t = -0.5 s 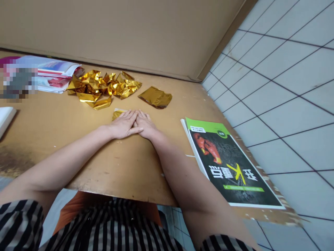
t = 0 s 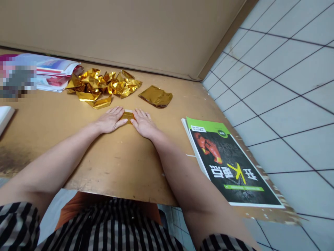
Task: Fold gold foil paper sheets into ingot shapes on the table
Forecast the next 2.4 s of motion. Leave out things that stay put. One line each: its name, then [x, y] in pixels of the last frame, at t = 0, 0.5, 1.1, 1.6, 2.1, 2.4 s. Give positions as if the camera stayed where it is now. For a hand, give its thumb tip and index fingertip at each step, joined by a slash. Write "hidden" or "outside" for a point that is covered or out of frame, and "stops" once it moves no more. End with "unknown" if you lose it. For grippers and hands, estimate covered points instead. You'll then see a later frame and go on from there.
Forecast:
left hand: [128, 120]/[125, 110] [124, 119]/[126, 110] [126, 119]/[125, 110] [143, 133]/[139, 116] [130, 126]/[125, 112] [131, 124]/[127, 112]
right hand: [130, 119]/[131, 110] [110, 114]/[112, 106] [132, 116]/[132, 110] [136, 116]/[135, 110] [136, 116]/[135, 110] [138, 114]/[139, 107]

